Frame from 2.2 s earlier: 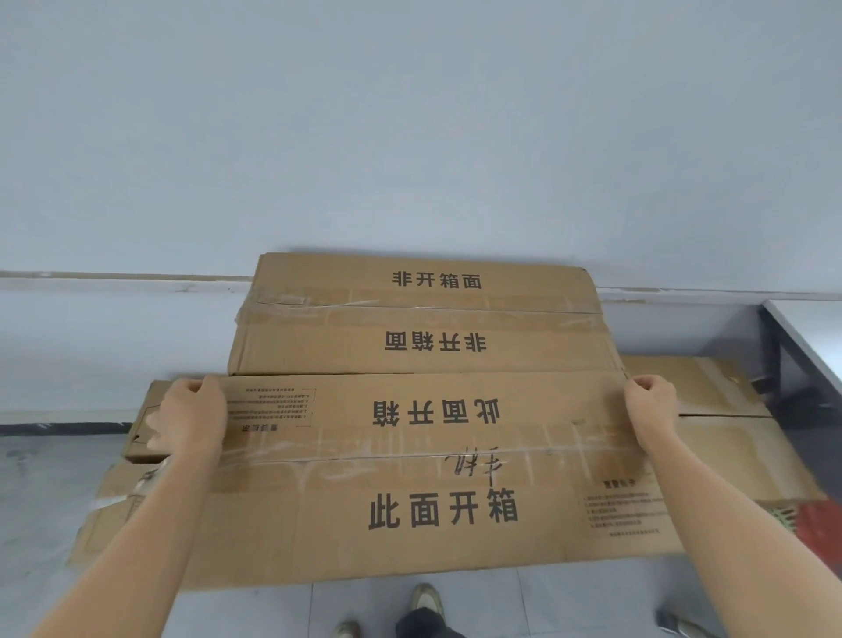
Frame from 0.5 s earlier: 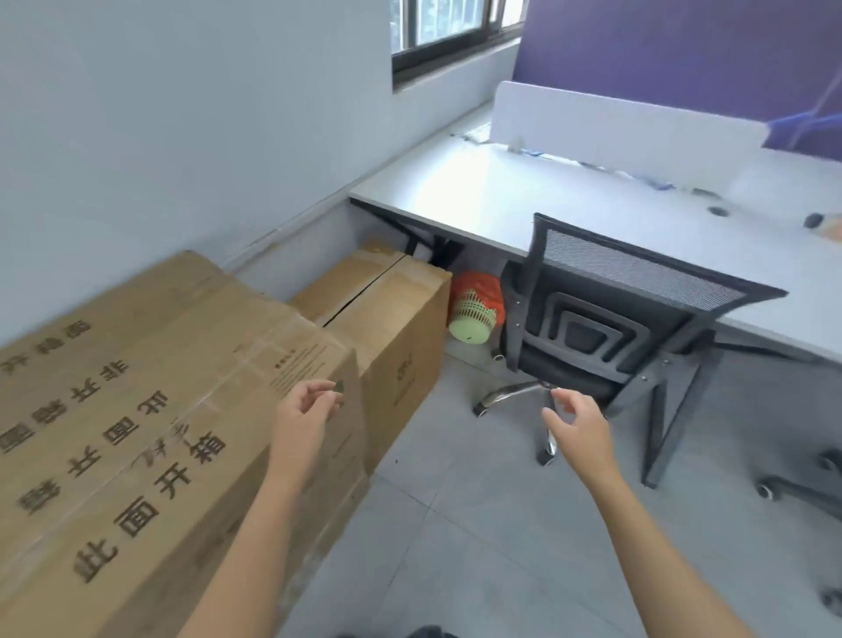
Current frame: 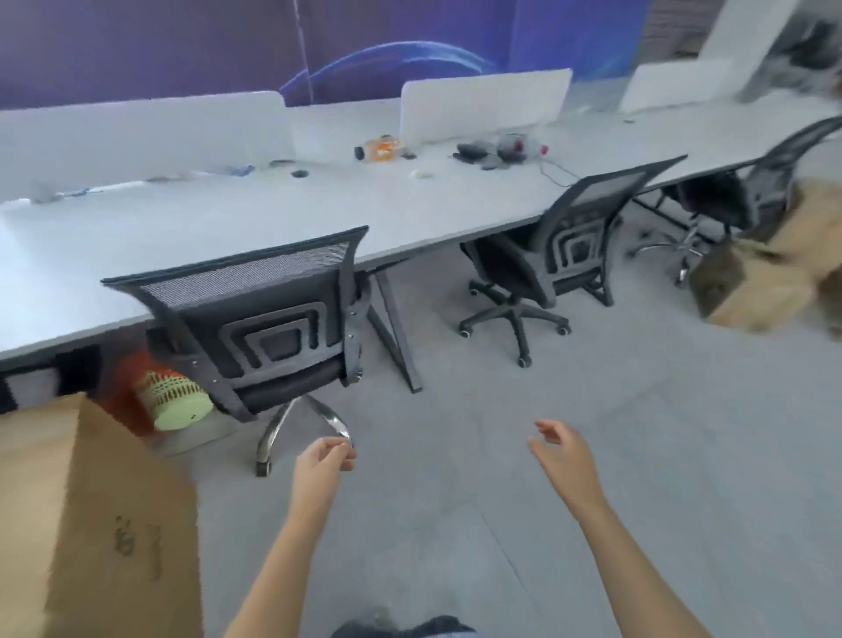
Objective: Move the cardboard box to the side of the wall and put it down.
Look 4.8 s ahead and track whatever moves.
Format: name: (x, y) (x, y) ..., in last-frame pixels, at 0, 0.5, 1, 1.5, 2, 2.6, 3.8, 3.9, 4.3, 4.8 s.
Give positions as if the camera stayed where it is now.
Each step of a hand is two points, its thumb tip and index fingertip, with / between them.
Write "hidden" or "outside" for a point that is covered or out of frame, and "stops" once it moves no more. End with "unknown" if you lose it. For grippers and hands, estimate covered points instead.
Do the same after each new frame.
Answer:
left hand: (344, 449)/(354, 451) (509, 476)/(511, 486) outside outside outside outside outside outside outside outside
right hand: (529, 441)/(532, 425) (663, 621)/(673, 610) outside outside outside outside outside outside outside outside

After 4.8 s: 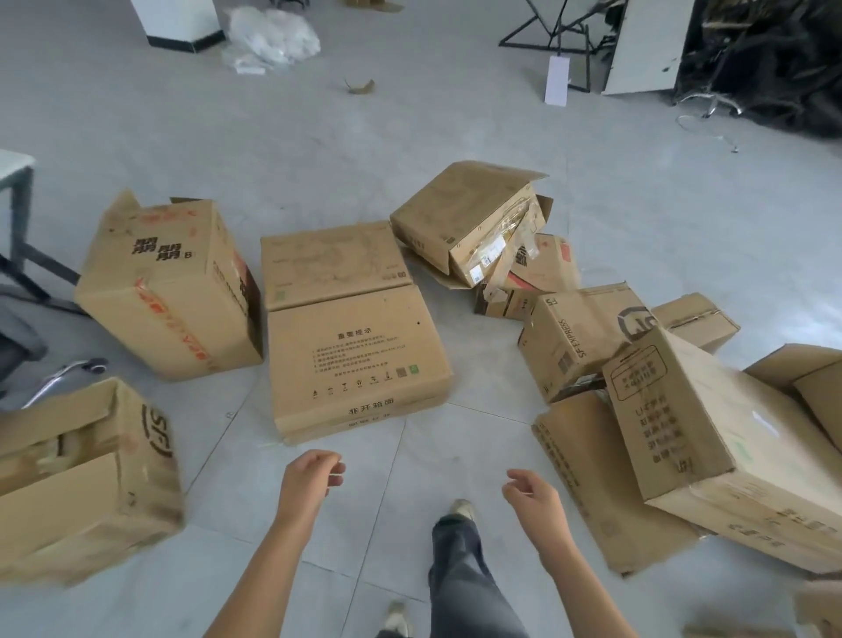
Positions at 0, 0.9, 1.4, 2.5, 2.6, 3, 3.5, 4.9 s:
taped cardboard box with a printed notice and green logo: (358, 363) (358, 363) (358, 360) (358, 358) (359, 358) (365, 349) (360, 346) (287, 464)
left hand: (335, 458)/(342, 463) (309, 365)/(291, 365) (300, 409)/(275, 414) (289, 387)/(271, 388) (284, 372)/(259, 372) (276, 340)/(243, 332) (274, 341)/(244, 361) outside
right hand: (506, 485)/(505, 472) (441, 342)/(445, 335) (428, 368)/(440, 355) (433, 341)/(453, 331) (435, 326)/(455, 317) (435, 296)/(450, 282) (432, 291)/(454, 292) (310, 267)/(313, 264)

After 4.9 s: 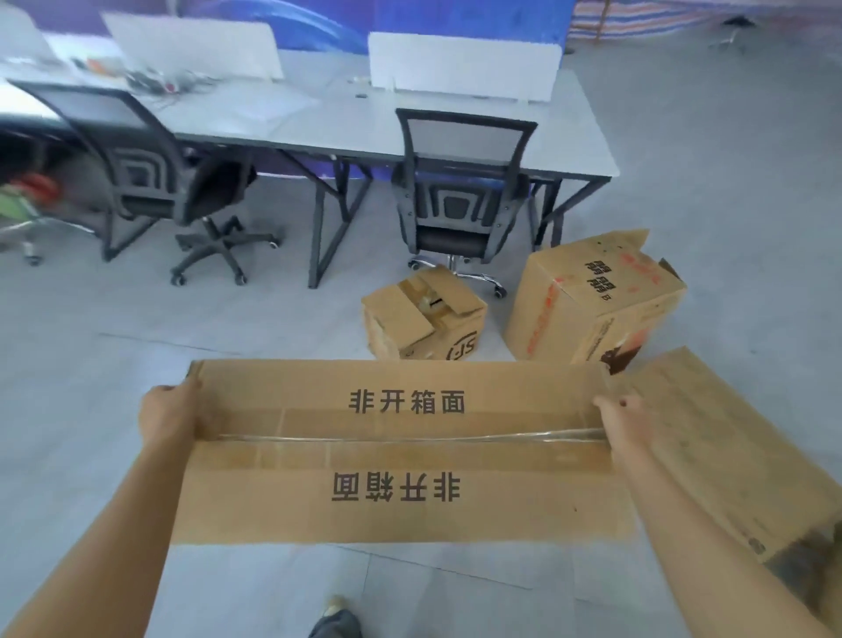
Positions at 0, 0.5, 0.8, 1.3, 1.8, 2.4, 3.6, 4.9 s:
taped cardboard box with a printed notice and green logo: (405, 447) (13, 595) outside outside outside outside outside outside
left hand: (197, 373)/(194, 406) outside unknown
right hand: (598, 398)/(609, 401) (294, 363)/(308, 361) (7, 440)/(32, 431) outside outside outside outside outside

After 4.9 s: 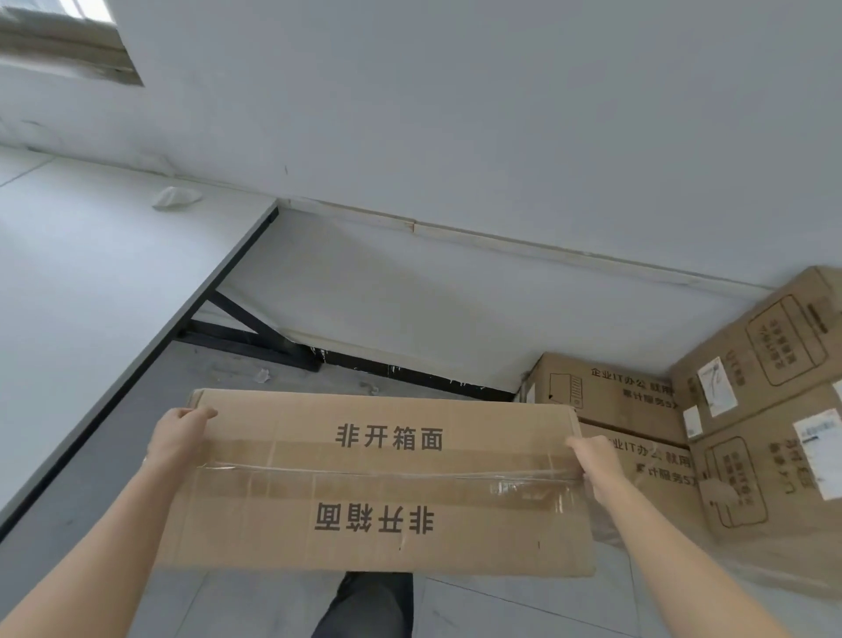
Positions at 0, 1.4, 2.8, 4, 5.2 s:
taped cardboard box with a printed notice and green logo: (384, 481) (419, 346) (452, 310) hidden hidden
left hand: (212, 409)/(197, 413) (340, 303)/(342, 309) (432, 287)/(432, 290) (637, 414)/(642, 424) unknown
right hand: (565, 444)/(572, 445) (523, 354)/(529, 359) (543, 328)/(547, 329) (571, 560)/(585, 568) unknown

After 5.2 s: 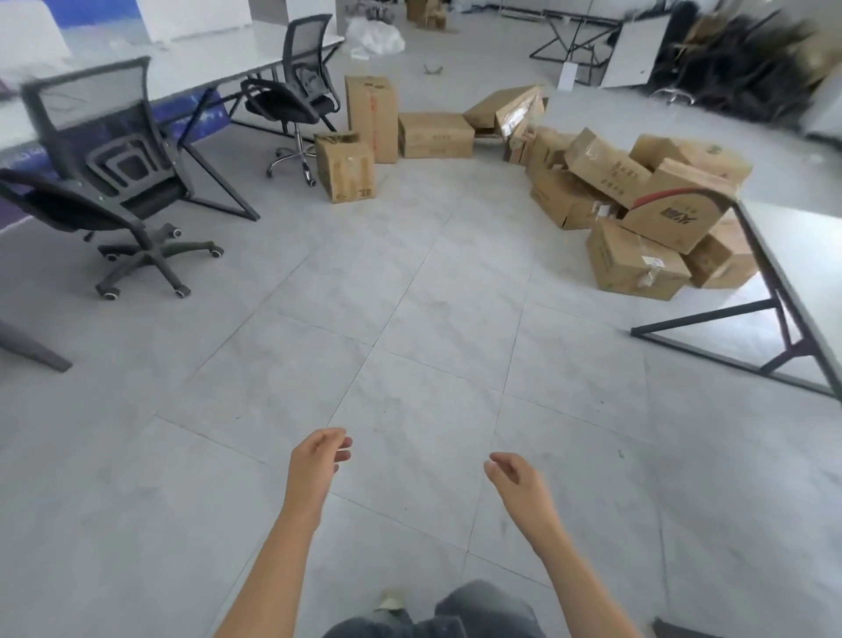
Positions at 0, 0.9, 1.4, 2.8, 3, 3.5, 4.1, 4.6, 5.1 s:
left hand: (343, 432)/(352, 436) (398, 235)/(403, 237) (451, 176)/(454, 179) (544, 108)/(548, 107) (554, 100)/(557, 99) (579, 103)/(582, 102) (600, 105)/(602, 107) (604, 95)/(607, 94) (611, 102)/(614, 101)
right hand: (487, 463)/(487, 458) (481, 256)/(479, 261) (523, 195)/(525, 200) (588, 129)/(588, 135) (592, 122)/(592, 124) (620, 120)/(619, 123) (638, 125)/(635, 128) (637, 113)/(636, 114) (647, 117)/(646, 118)

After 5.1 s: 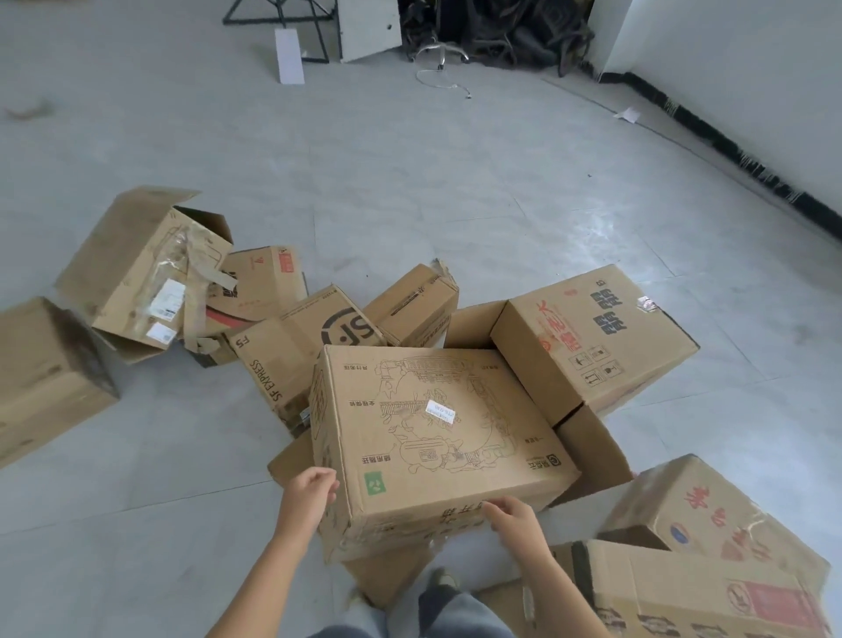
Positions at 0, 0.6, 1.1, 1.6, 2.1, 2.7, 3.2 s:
cardboard box with a line drawing and small white sticker: (437, 438) (437, 438) (433, 428) (435, 424) (434, 416) (431, 407) (425, 411)
left hand: (332, 473)/(340, 478) (339, 520)/(336, 515) (356, 538)/(345, 535) (375, 506)/(368, 519) (370, 459)/(370, 465) (357, 437)/(357, 436) (365, 425)/(341, 430)
right hand: (484, 507)/(480, 506) (438, 491)/(436, 475) (426, 508)/(414, 486) (426, 505)/(422, 468) (445, 483)/(433, 449) (487, 460)/(497, 436) (538, 451)/(552, 453)

